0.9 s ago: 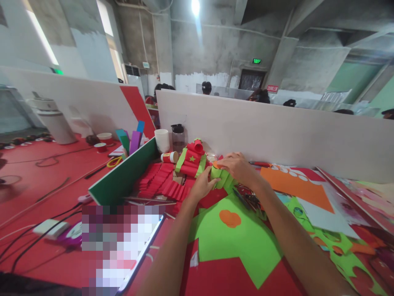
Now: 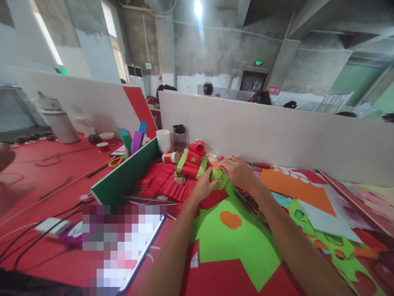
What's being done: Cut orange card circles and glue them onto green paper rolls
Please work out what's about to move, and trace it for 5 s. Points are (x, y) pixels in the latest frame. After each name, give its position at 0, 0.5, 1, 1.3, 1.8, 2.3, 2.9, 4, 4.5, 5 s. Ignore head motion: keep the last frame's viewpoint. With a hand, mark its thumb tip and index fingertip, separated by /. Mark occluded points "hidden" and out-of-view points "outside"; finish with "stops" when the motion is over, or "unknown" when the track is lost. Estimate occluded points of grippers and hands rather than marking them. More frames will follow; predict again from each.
left hand: (221, 180)/(218, 173) (220, 181)/(219, 170) (221, 183)/(221, 170) (213, 168)/(218, 164) (215, 168)/(216, 164) (220, 170)/(217, 164) (224, 173)/(220, 164) (220, 170)/(218, 165) stops
right hand: (222, 168)/(220, 169) (228, 168)/(223, 166) (225, 178)/(219, 162) (223, 179)/(219, 166) (221, 180)/(219, 167) (220, 179)/(218, 167) (221, 178)/(218, 167) (226, 166)/(228, 169) (221, 169)/(223, 171) (229, 162)/(229, 164)

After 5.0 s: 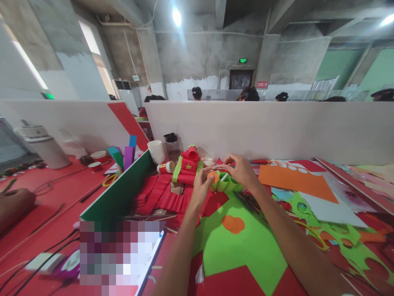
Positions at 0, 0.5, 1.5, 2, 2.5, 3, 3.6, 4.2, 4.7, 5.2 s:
green paper rolls with orange cap: (225, 183) (223, 184) (222, 185) (232, 195) (225, 198) (224, 197) (224, 198) (224, 197) (219, 186) (223, 178)
left hand: (214, 175)/(212, 169) (215, 175)/(213, 170) (214, 174)/(213, 170) (216, 176)/(215, 167) (213, 188)/(214, 186) (213, 189)/(215, 189) (205, 200)/(215, 194) (215, 190)/(216, 191) (202, 173)/(210, 180) (200, 169)/(212, 175)
right hand: (223, 165)/(224, 166) (216, 169)/(217, 174) (217, 176)/(220, 179) (228, 165)/(234, 172) (230, 176)/(229, 178) (226, 187)/(235, 189) (233, 191)/(232, 194) (249, 208)/(236, 195) (240, 194)/(227, 188) (238, 190)/(228, 173)

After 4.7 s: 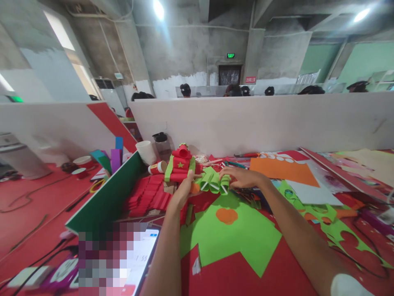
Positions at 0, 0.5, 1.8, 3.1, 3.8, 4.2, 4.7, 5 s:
green paper rolls with orange cap: (211, 182) (214, 173) (218, 158) stops
left hand: (194, 170)/(203, 177) (191, 166)/(203, 171) (219, 195)/(216, 192) (224, 178)/(222, 182) (215, 176)/(214, 175) (209, 173)/(210, 175) (211, 174)/(212, 174) (213, 174)/(213, 175)
right hand: (231, 187)/(219, 182) (229, 183)/(219, 168) (230, 164)/(229, 153) (221, 160)/(226, 154) (216, 163)/(225, 156) (218, 162)/(226, 157) (222, 161)/(227, 155) (224, 162)/(226, 155)

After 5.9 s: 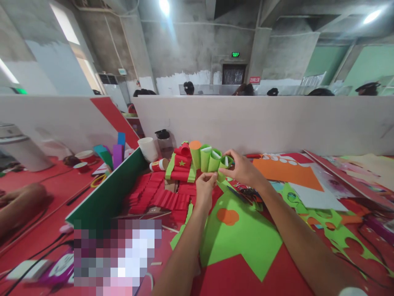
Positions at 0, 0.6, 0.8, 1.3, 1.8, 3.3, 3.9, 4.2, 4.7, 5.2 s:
green paper rolls with orange cap: (211, 160) (204, 165) (206, 164) (212, 162) (219, 164) (225, 156) (225, 158) (228, 156) (222, 157) (221, 157)
left hand: (219, 173)/(215, 177) (216, 177)/(208, 178) (217, 177)/(210, 177) (219, 176)/(212, 178) (214, 174)/(206, 177) (224, 181)/(221, 178) (207, 185)/(209, 185) (210, 185)/(213, 181) (223, 180)/(222, 183) (222, 180)/(221, 179)
right hand: (221, 170)/(223, 160) (215, 178)/(215, 166) (216, 178)/(217, 166) (220, 174)/(222, 164) (227, 166)/(229, 159) (229, 159)/(235, 155) (230, 160)/(235, 155) (235, 158)/(239, 153) (229, 162)/(232, 156) (228, 163)/(230, 155)

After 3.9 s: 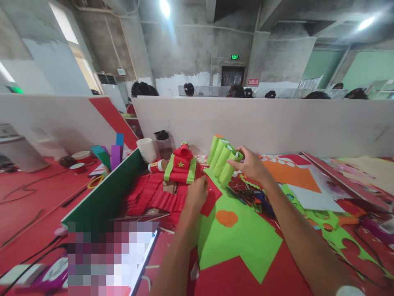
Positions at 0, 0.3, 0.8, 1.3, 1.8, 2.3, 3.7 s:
green paper rolls with orange cap: (223, 160) (227, 157) (221, 158) (220, 158) (234, 151) (233, 160) (224, 166)
left hand: (205, 187)/(208, 186) (209, 186)/(212, 182) (222, 181)/(221, 184) (221, 181)/(220, 180) (200, 190)/(204, 188) unknown
right hand: (229, 161)/(234, 156) (234, 159)/(238, 154) (228, 164)/(231, 157) (227, 164)/(229, 157) (241, 154)/(244, 148) (249, 164)/(246, 154) (240, 169)/(235, 158)

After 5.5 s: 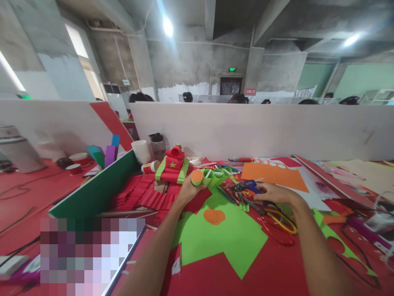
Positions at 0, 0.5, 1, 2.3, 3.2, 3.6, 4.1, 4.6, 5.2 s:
blue hot glue gun: (251, 187) (250, 172) (238, 177) (239, 178) (240, 175) stops
right hand: (254, 198)/(256, 196) (250, 182)/(251, 186) (231, 182)/(234, 189) (233, 181)/(234, 185) (235, 179)/(241, 188) stops

